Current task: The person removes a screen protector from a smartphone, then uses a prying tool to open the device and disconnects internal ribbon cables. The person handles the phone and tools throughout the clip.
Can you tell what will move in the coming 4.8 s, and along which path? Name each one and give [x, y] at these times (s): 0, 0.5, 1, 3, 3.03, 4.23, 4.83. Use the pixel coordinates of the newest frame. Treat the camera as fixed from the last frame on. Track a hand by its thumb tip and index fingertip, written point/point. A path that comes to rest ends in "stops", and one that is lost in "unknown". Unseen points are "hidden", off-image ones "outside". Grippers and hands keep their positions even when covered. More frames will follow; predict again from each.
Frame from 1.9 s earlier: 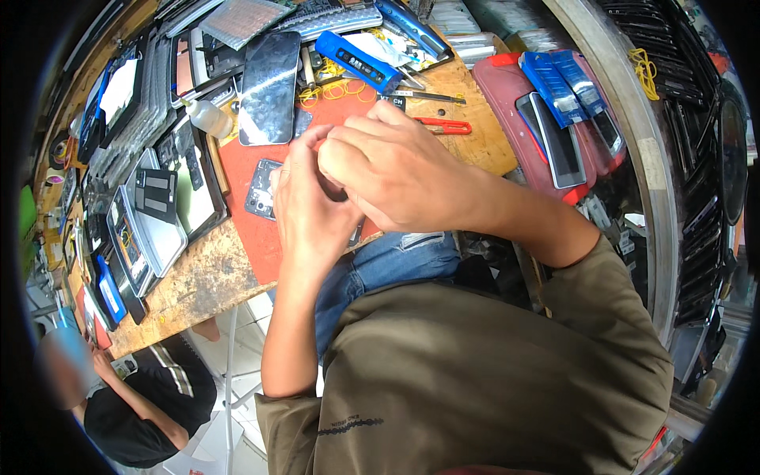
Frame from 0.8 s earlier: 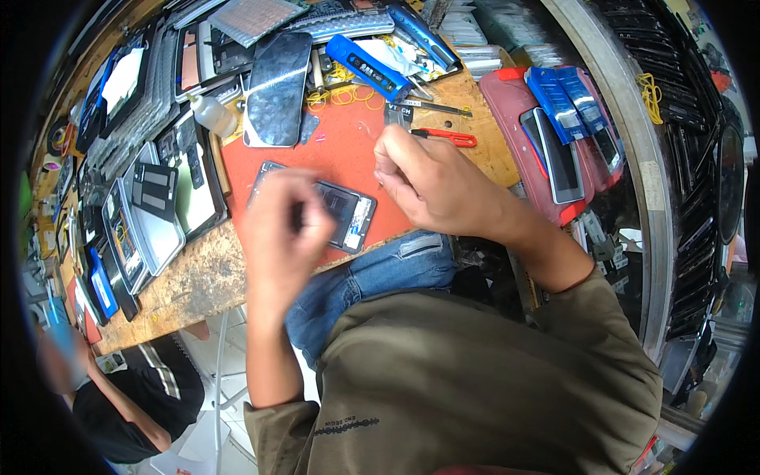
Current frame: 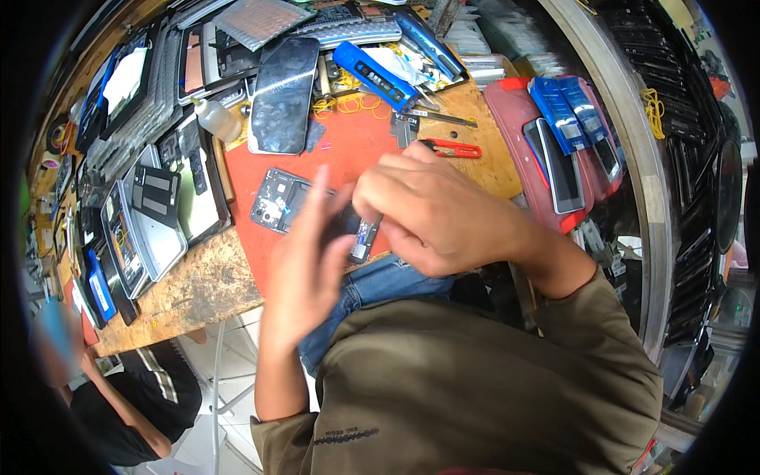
left hand: [334, 239]/[315, 175] [377, 212]/[367, 172] [377, 213]/[373, 203] [366, 242]/[353, 188] [367, 237]/[351, 183] [369, 242]/[360, 235] [131, 242]/[124, 233]
right hand: [381, 230]/[380, 213] [406, 213]/[388, 197] [411, 163]/[422, 153] [371, 262]/[363, 250] [371, 262]/[361, 249] [413, 184]/[427, 175] [379, 240]/[384, 227]

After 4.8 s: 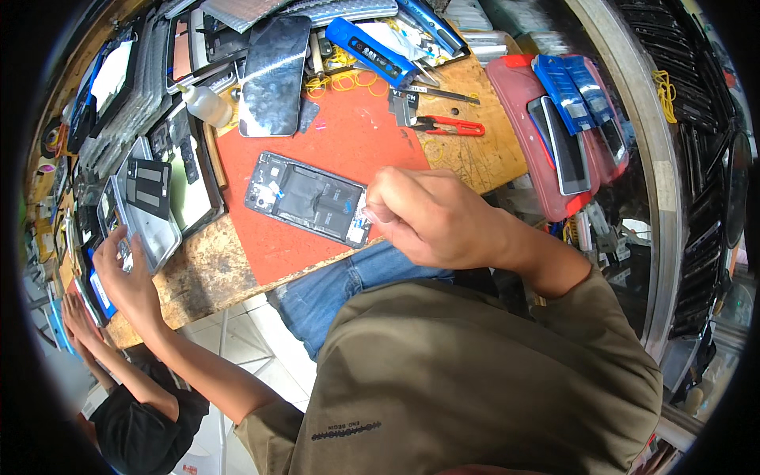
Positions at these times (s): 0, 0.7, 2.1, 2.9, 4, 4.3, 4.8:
left hand: [128, 237]/[120, 229] [377, 233]/[346, 158] [137, 232]/[132, 228] [358, 268]/[360, 240] [353, 271]/[362, 239] [366, 277]/[368, 254] [353, 264]/[348, 251]
right hand: [377, 223]/[381, 210] [389, 238]/[373, 224] [373, 222]/[380, 220] [368, 215]/[380, 212] [375, 216]/[397, 218] [387, 190]/[400, 186] [383, 210]/[369, 195]

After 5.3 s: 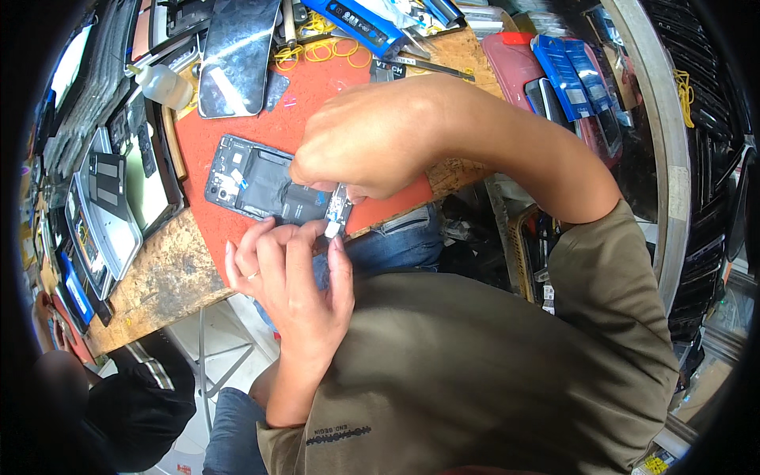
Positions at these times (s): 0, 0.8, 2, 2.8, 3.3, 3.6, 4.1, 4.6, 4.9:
opened black smartphone: [280, 186] [280, 184] [274, 187] [309, 195] [308, 194] [308, 196] [313, 199] [324, 193] [298, 194]
small brass screwdriver: hidden hidden hidden [378, 115] [364, 117] [403, 104] [425, 117] [423, 119] [356, 112]
small phone cover plate with white sticker: [338, 211] [339, 206] [105, 241] hidden hidden hidden hidden hidden hidden
left hand: [333, 247]/[320, 227] [344, 224]/[320, 198] [103, 253]/[99, 257] [292, 234]/[233, 175] [241, 208]/[221, 178] [370, 192]/[371, 170] [360, 176]/[357, 168] [331, 197]/[361, 182] [260, 262]/[274, 246]
right hand: [363, 182]/[340, 175] [360, 190]/[335, 174] [325, 242]/[316, 162] [360, 82]/[356, 74] [351, 88]/[335, 67] [389, 86]/[372, 55] [410, 99]/[406, 77] [405, 105]/[404, 80] [325, 115]/[313, 87]

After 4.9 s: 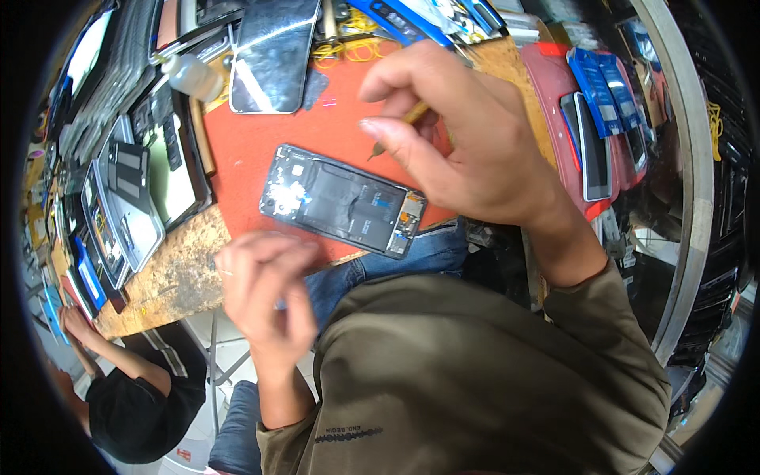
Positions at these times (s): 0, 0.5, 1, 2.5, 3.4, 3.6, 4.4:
opened black smartphone: [342, 202] [326, 220] [319, 233] [344, 203] [340, 205] [340, 205] [349, 200]
small brass screwdriver: [406, 121] hidden hidden hidden [316, 127] [315, 119] [334, 97]
left hand: [290, 263]/[307, 249] [270, 210]/[270, 152] [298, 203]/[278, 145] [293, 192]/[286, 186] [186, 196]/[177, 192] [120, 220]/[114, 217] [306, 154]/[297, 145]
right hand: [372, 121]/[364, 92] [294, 174]/[266, 157] [298, 218]/[273, 205] [294, 132]/[301, 116] [327, 136]/[309, 108] [327, 124]/[302, 107] [323, 96]/[326, 73]

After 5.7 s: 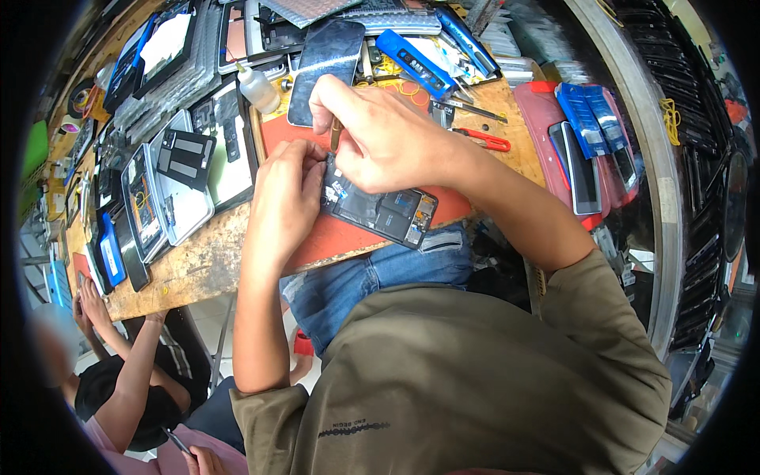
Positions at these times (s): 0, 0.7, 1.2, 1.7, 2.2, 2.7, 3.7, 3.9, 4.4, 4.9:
opened black smartphone: [375, 204] [374, 201] [367, 205] [365, 218] [367, 215] [371, 203] [366, 211] [372, 209] [362, 209] [362, 209]
small brass screwdriver: [336, 133] [355, 108] hidden hidden hidden [332, 131] [325, 141] [331, 131] hidden hidden
left hand: [316, 165]/[313, 157] [326, 157]/[322, 147] [160, 187]/[155, 187] [303, 189]/[295, 146] [305, 188]/[299, 175] [312, 183]/[302, 178] [301, 176]/[295, 170] [319, 168]/[312, 161] [257, 176]/[249, 172] [210, 203]/[205, 190]
right hand: [343, 136]/[332, 117] [349, 108]/[354, 87] [320, 142]/[322, 126] [309, 173]/[303, 156] [322, 164]/[309, 145] [318, 131]/[318, 112] [337, 143]/[318, 124] [338, 134]/[325, 111] [345, 130]/[347, 112] [311, 171]/[312, 156]

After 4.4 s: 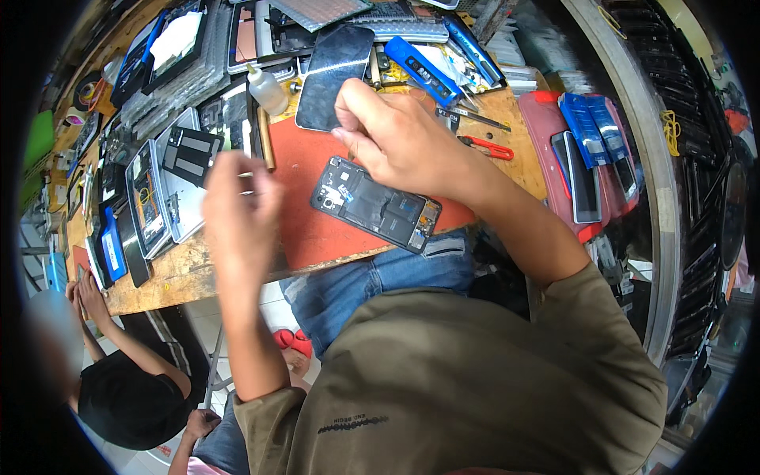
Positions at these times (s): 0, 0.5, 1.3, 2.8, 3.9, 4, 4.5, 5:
opened black smartphone: [375, 204] [375, 204] [359, 221] [367, 234] [368, 219] [368, 222] [351, 222] [334, 210]
left hand: [264, 177]/[255, 173] [215, 202]/[211, 189] [325, 187]/[326, 168] [308, 214]/[311, 182] [322, 209]/[316, 204] [321, 208]/[313, 205] [322, 208]/[317, 200] [178, 197]/[171, 197]
right hand: [353, 135]/[355, 117] [318, 174]/[320, 159] [353, 165]/[333, 151] [318, 196]/[318, 180] [342, 187]/[340, 164] [342, 192]/[340, 171] [341, 212]/[334, 199] [357, 204]/[338, 191]

